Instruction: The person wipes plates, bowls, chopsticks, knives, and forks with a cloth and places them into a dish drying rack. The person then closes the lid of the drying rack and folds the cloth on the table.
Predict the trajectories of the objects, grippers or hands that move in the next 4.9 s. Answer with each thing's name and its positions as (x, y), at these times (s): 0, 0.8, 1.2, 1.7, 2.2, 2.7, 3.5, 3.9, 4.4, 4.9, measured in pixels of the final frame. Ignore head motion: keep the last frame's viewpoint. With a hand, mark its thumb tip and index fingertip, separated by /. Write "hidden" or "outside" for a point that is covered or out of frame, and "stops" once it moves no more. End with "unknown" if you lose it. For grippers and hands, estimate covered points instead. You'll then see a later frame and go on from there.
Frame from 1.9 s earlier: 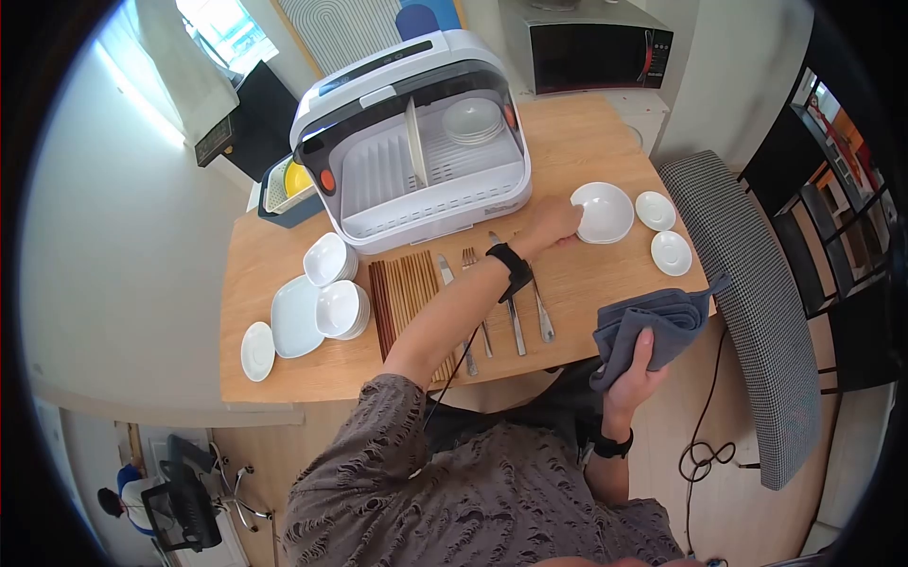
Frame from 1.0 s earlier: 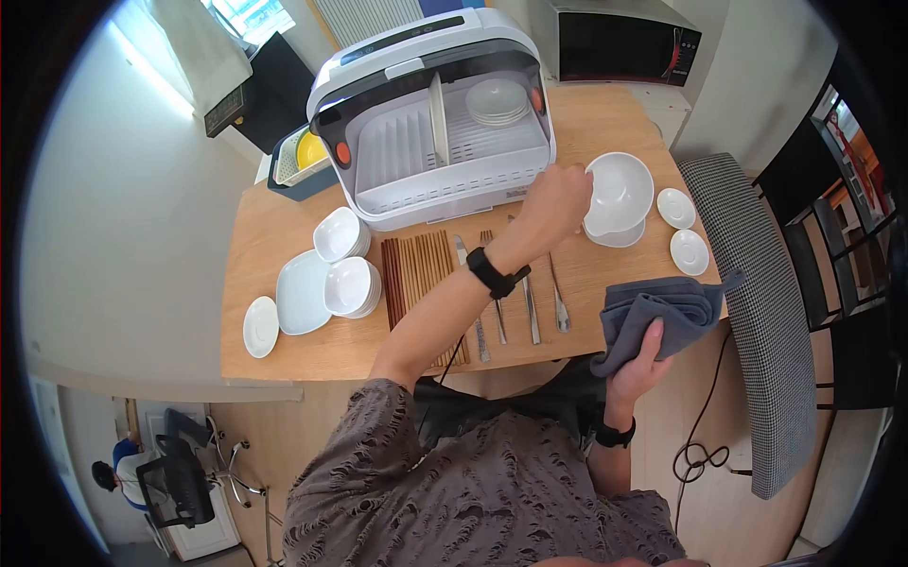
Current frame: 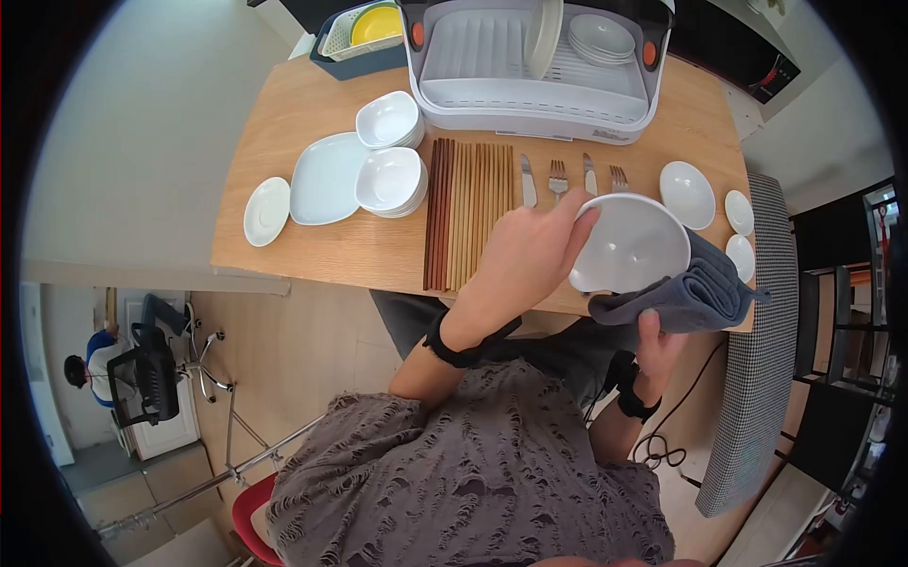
blue-gray cloth: (688, 292) (688, 281) (688, 292) (665, 305) (659, 283) (683, 309) (673, 302) (677, 304) (662, 299) (662, 299)
white bowl with tab handle: (629, 247) (625, 233) (614, 226) (630, 254) (620, 270) (669, 277) (654, 261) (644, 257) (636, 255) (627, 248)
left hand: (593, 219)/(581, 212) (587, 215)/(582, 201) (576, 206)/(565, 199) (594, 228)/(593, 212) (577, 274)/(598, 244) (624, 292)/(639, 258) (628, 275)/(627, 247) (613, 265)/(623, 216) (619, 257)/(625, 225) (608, 246)/(612, 215)
right hand: (643, 314)/(651, 289) (638, 278)/(652, 263) (648, 307)/(657, 285) (604, 307)/(622, 278) (631, 279)/(646, 266) (670, 284)/(690, 272) (657, 280)/(676, 267) (659, 284)/(681, 268) (653, 279)/(668, 266) (653, 281)/(665, 268)

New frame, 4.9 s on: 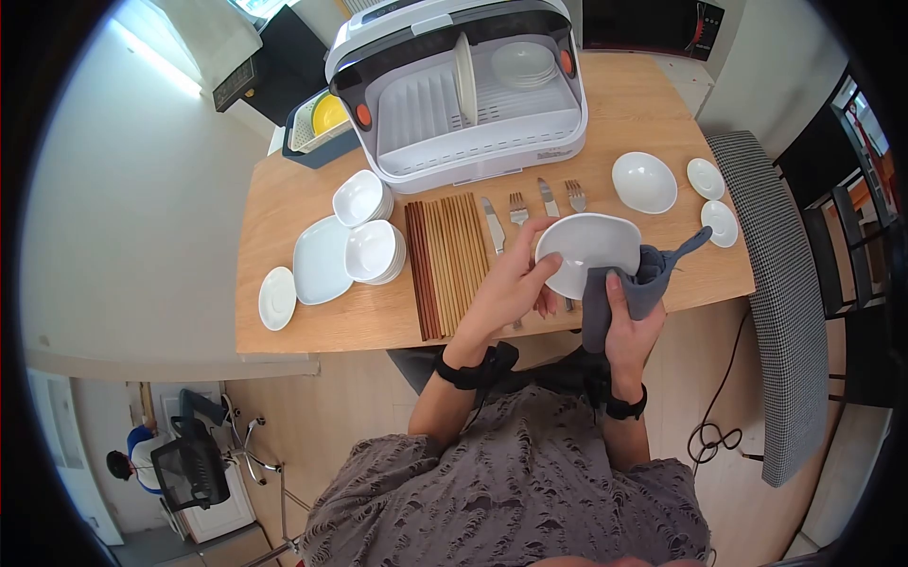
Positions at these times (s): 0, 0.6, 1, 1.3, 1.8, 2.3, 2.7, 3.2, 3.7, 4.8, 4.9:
blue-gray cloth: (630, 291) (646, 289) (672, 297) (678, 289) (674, 284) (673, 292) (680, 293) (624, 304) (654, 313) (613, 280) (611, 278)
white bowl with tab handle: (587, 254) (547, 125) (517, 55) stops
white bowl with tab handle: (644, 183) (644, 183) (644, 183) (644, 183) (644, 183) (646, 183) (654, 161) (618, 256) (620, 307) (584, 249) (586, 249)
left hand: (559, 258)/(558, 229) (528, 149)/(540, 146) (515, 67)/(526, 76) (512, 58)/(528, 70) (541, 72)/(531, 75) (629, 180)/(618, 188) (634, 170)/(633, 161) (582, 245)/(580, 218) (579, 333)/(606, 282) (553, 262)/(557, 235) (556, 263)/(559, 239)
right hand: (614, 277)/(626, 260) (638, 278)/(639, 270) (663, 286)/(666, 277) (669, 279)/(671, 270) (665, 275)/(665, 268) (667, 286)/(672, 273) (678, 297)/(684, 279) (619, 296)/(622, 270) (638, 319)/(652, 297) (605, 259)/(618, 247) (606, 256)/(618, 246)

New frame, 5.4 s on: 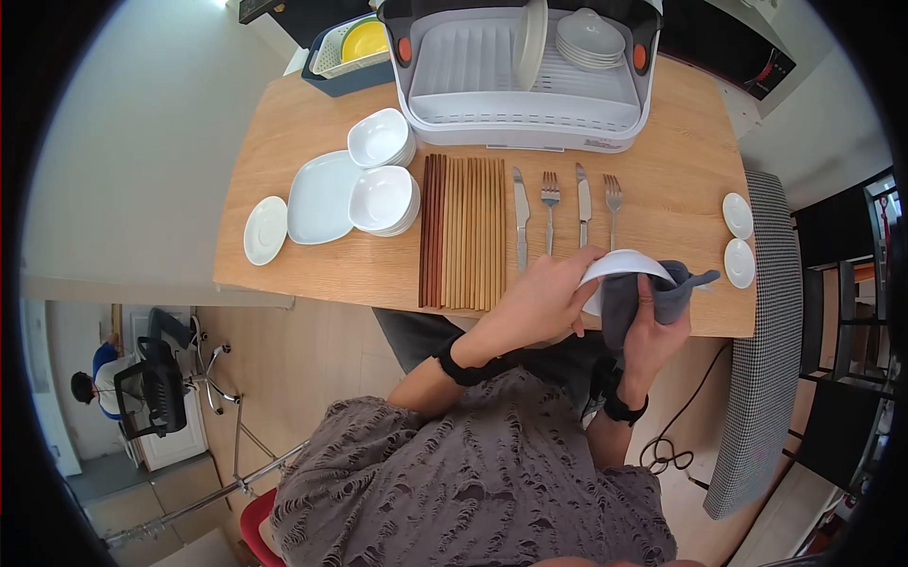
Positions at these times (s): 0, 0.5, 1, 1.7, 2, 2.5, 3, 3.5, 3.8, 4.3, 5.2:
blue-gray cloth: (647, 298) (687, 319) (689, 329) (700, 333) (700, 331) (717, 365) (721, 372) (708, 353) (698, 350) (676, 342) (590, 277)
white bowl with tab handle: (626, 274) (617, 191) (591, 34) stops
small white saucer: (739, 262) (739, 262) (739, 262) (739, 262) (739, 262) (739, 263) (735, 263) (692, 261) (680, 261) (669, 286) (588, 247)
small white saucer: (736, 215) (736, 215) (736, 215) (736, 215) (736, 215) (736, 215) (738, 216) (697, 210) stops
left hand: (603, 280)/(604, 261) (598, 206)/(613, 217) (589, 60)/(595, 60) (588, 45)/(586, 51) (712, 140)/(698, 113) (741, 247)/(717, 241) (735, 258)/(746, 233) (693, 253)/(707, 220) (672, 255)/(662, 234) (663, 272)/(643, 256) (563, 254)/(546, 252)
right hand: (642, 278)/(657, 268) (710, 316)/(704, 302) (700, 321)/(696, 312) (709, 324)/(702, 318) (708, 323)/(704, 316) (730, 364)/(729, 351) (735, 368)/(733, 355) (720, 348)/(718, 336) (709, 354)/(712, 334) (720, 355)/(708, 302) (592, 253)/(602, 242)

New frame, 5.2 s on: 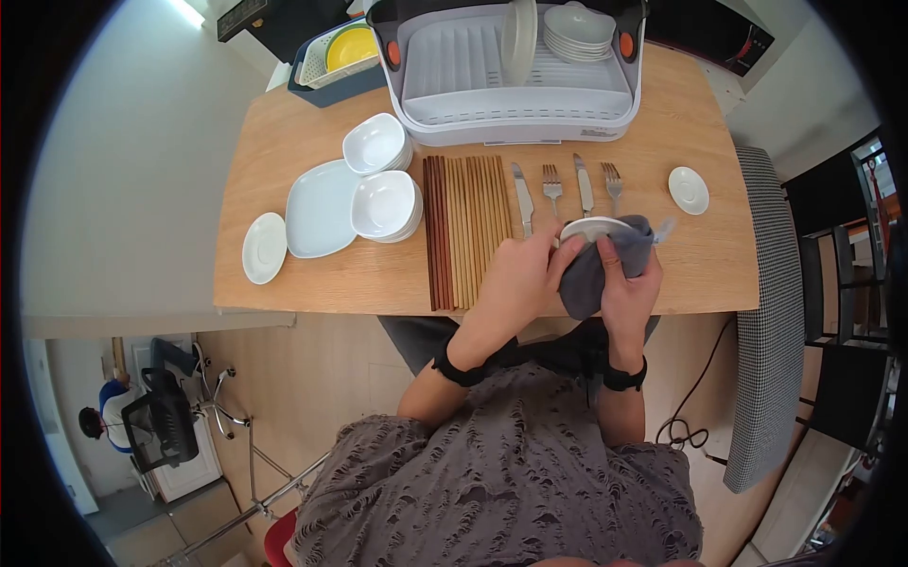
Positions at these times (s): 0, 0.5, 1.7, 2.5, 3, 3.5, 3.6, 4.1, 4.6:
blue-gray cloth: (603, 264) (616, 272) (659, 306) (669, 293) (699, 314) (714, 318) (714, 318) (692, 318) (642, 306)
small white saucer: (597, 234) (599, 248) (416, 70) stops
small white saucer: (688, 190) (688, 190) (688, 190) (688, 190) (689, 191) (696, 192) (695, 194) (678, 263) (643, 272)
left hand: (576, 243)/(558, 243) (585, 260)/(575, 250) (408, 64)/(401, 66) (495, 95)/(477, 75) (689, 205)/(666, 195) (690, 183)/(679, 193) (694, 179)/(682, 182) (675, 247)/(667, 234) (631, 288)/(625, 270)
right hand: (604, 240)/(611, 228) (600, 250)/(618, 236) (667, 287)/(667, 284) (679, 276)/(676, 274) (716, 295)/(713, 290) (731, 302)/(726, 296) (734, 303)/(728, 297) (747, 311)/(724, 253) (646, 278)/(648, 263)

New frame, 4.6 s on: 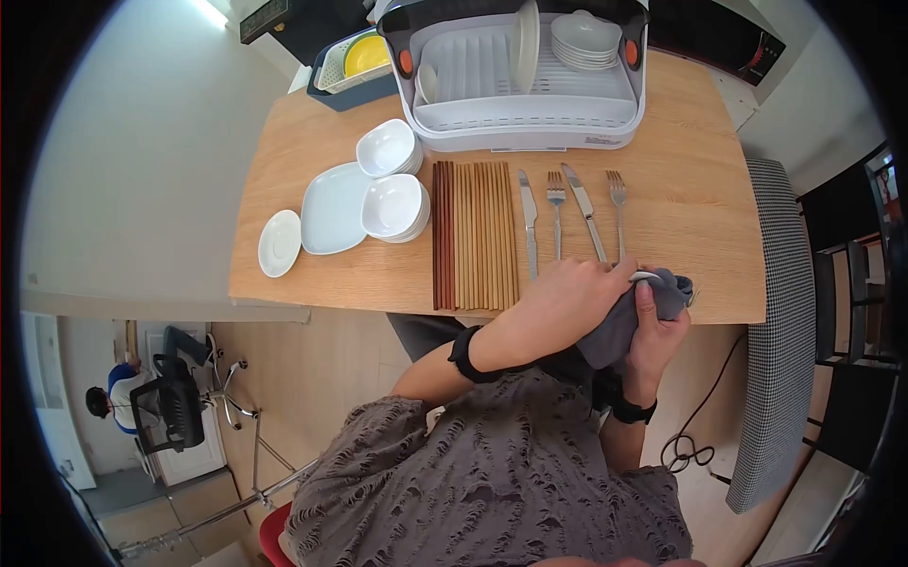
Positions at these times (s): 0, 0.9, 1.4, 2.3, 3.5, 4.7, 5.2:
small white saucer: (641, 279) (652, 280) (640, 273) (468, 58) (446, 52) (427, 82) (429, 84)
left hand: (623, 293)/(617, 275) (634, 294)/(624, 285) (628, 282)/(621, 271) (454, 57)/(446, 43) (442, 42)/(437, 38) (433, 42)/(420, 45) (528, 150)/(519, 147)
right hand: (640, 283)/(644, 269) (651, 280)/(659, 269) (649, 278)/(648, 266) (686, 292)/(671, 275) (681, 285)/(672, 266) (655, 288)/(644, 274) (683, 297)/(662, 280)

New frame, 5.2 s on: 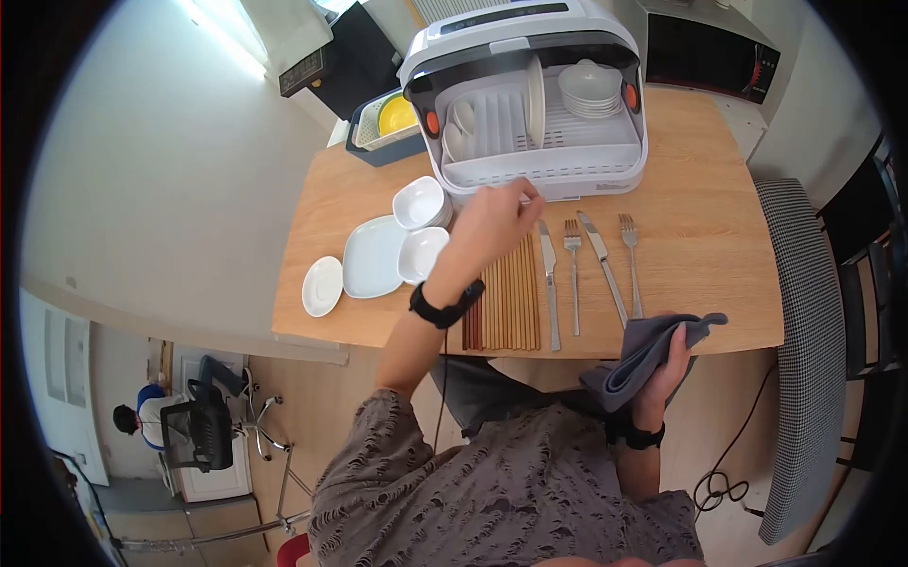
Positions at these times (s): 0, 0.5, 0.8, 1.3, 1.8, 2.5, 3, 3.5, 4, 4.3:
blue-gray cloth: (645, 353) (673, 369) (669, 372) (653, 368) (649, 367) (645, 363) (644, 365) (604, 349) (622, 343) (631, 343)
pair of light wooden chopsticks: (535, 285) (535, 285) (535, 285) (535, 285) (535, 285) (542, 280) (530, 282) (610, 331) (630, 333) (624, 355)
left hand: (537, 203)/(529, 201) (638, 286)/(623, 284) (606, 285)/(594, 285) (554, 294)/(543, 294) (538, 297)/(522, 293) (544, 297)/(527, 302) (533, 296)/(520, 302) (585, 380)/(580, 374) (581, 380)/(590, 355) (584, 391)/(594, 369)
right hand: (687, 326)/(668, 313) (725, 351)/(690, 315) (718, 347)/(683, 316) (705, 331)/(671, 314) (698, 328)/(666, 316) (694, 325)/(662, 313) (693, 328)/(661, 315) (618, 357)/(612, 324) (639, 320)/(624, 319) (670, 312)/(649, 316)

